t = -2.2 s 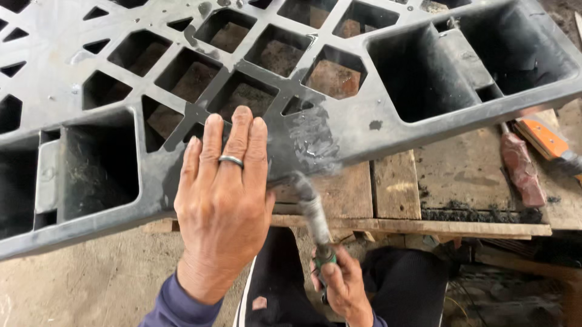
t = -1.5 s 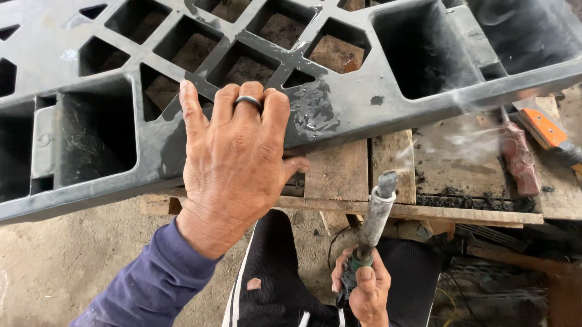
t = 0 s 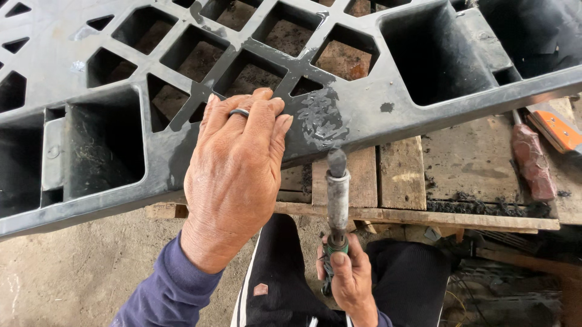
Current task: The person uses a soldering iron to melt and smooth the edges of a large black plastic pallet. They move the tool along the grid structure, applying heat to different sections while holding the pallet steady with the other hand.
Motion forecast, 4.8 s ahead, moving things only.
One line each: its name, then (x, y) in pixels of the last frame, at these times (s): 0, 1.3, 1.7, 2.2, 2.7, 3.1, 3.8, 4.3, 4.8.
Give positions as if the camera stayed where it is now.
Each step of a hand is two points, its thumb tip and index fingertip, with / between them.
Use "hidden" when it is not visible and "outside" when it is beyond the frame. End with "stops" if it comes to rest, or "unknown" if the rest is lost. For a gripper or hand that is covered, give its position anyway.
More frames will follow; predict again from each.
soldering iron with green and black handle: (337, 232) (514, 234) outside outside hidden hidden (75, 79) outside outside
left hand: (288, 122)/(275, 98) (333, 150)/(297, 43) (320, 146)/(289, 29) (338, 109)/outside (316, 13)/outside outside outside outside outside
right hand: (339, 255)/(325, 244) (506, 255)/(506, 240) outside (438, 32)/(404, 31) unknown

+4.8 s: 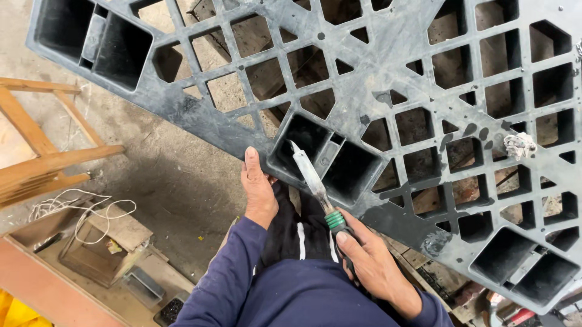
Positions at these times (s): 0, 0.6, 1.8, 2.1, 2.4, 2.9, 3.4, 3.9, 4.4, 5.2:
soldering iron with green and black handle: (328, 208) (338, 201) (339, 184) (337, 184) (337, 183) (335, 184) stops
left hand: (249, 152)/(262, 151) (269, 148)/(234, 136) (292, 122)/(283, 116) (294, 124)/(284, 117) (294, 123)/(284, 118) (293, 123)/(285, 117) (292, 122)/(284, 118) (291, 123)/(282, 119) (291, 123)/(281, 120) (287, 125)/(276, 121)
right hand: (341, 236)/(334, 211) (353, 226)/(341, 203) (349, 211)/(341, 189) (347, 211)/(340, 187) (344, 210)/(339, 184) (340, 208)/(339, 181) (340, 205)/(337, 180) (338, 205)/(333, 180) (339, 205)/(334, 180) (341, 209)/(333, 186)

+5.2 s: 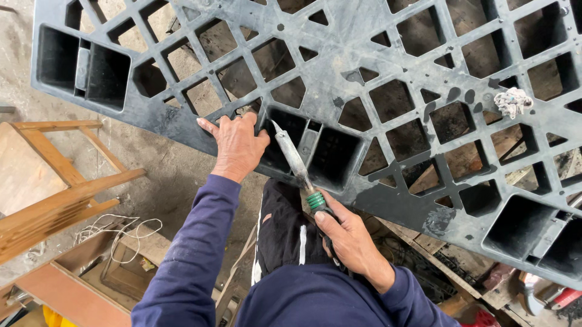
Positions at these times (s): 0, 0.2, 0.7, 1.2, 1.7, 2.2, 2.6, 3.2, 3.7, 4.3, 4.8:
left hand: (264, 133)/(253, 131) (264, 133)/(254, 131) (263, 132)/(252, 132) (260, 137)/(249, 125) (255, 141)/(232, 122) (261, 132)/(234, 109) (261, 130)/(237, 110) (262, 129)/(237, 111) (262, 127)/(238, 110) (262, 129)/(241, 113) (259, 127)/(236, 110)
right hand: (321, 214)/(314, 189) (322, 213)/(315, 188) (319, 213)/(314, 188) (316, 211)/(312, 185) (315, 213)/(313, 186) (315, 209)/(313, 182) (320, 211)/(314, 186) (317, 209)/(312, 184) (315, 208)/(314, 180) (319, 203)/(316, 175) (324, 220)/(318, 191)

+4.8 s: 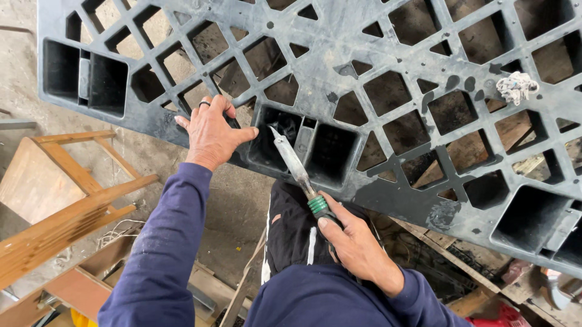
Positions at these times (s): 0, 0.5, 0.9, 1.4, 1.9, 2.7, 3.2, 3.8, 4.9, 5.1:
soldering iron with green and black handle: (313, 195) (305, 191) (305, 189) (306, 185) (309, 183) (309, 189) stops
left hand: (253, 132)/(229, 117) (252, 133)/(228, 118) (252, 134)/(228, 118) (254, 132)/(230, 118) (254, 130)/(231, 116) (254, 131)/(237, 123) (255, 130)/(242, 124) (258, 115)/(254, 108) (259, 101)/(253, 107) (259, 101)/(253, 106)
right hand: (322, 222)/(316, 193) (315, 218)/(310, 189) (316, 213)/(310, 186) (317, 209)/(313, 181) (321, 208)/(313, 183) (319, 214)/(311, 187) (319, 210)/(314, 184) (318, 211)/(313, 182) (320, 212)/(312, 188) (318, 211)/(310, 187)

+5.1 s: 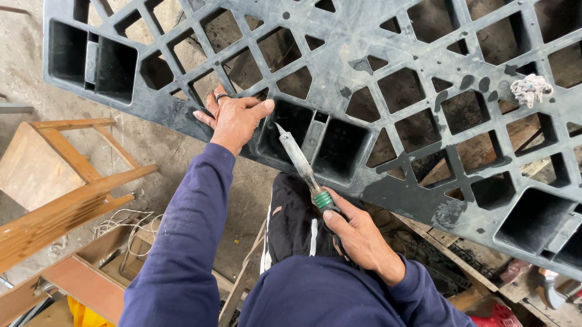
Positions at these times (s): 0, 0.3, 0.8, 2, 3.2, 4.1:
soldering iron with green and black handle: (317, 191) (317, 191) (319, 188) (330, 196) (323, 188) (316, 189)
right hand: (327, 213)/(319, 189) (326, 214)/(320, 188) (329, 211)/(326, 182) (339, 219)/(334, 192) (335, 212)/(330, 182) (326, 215)/(325, 185)

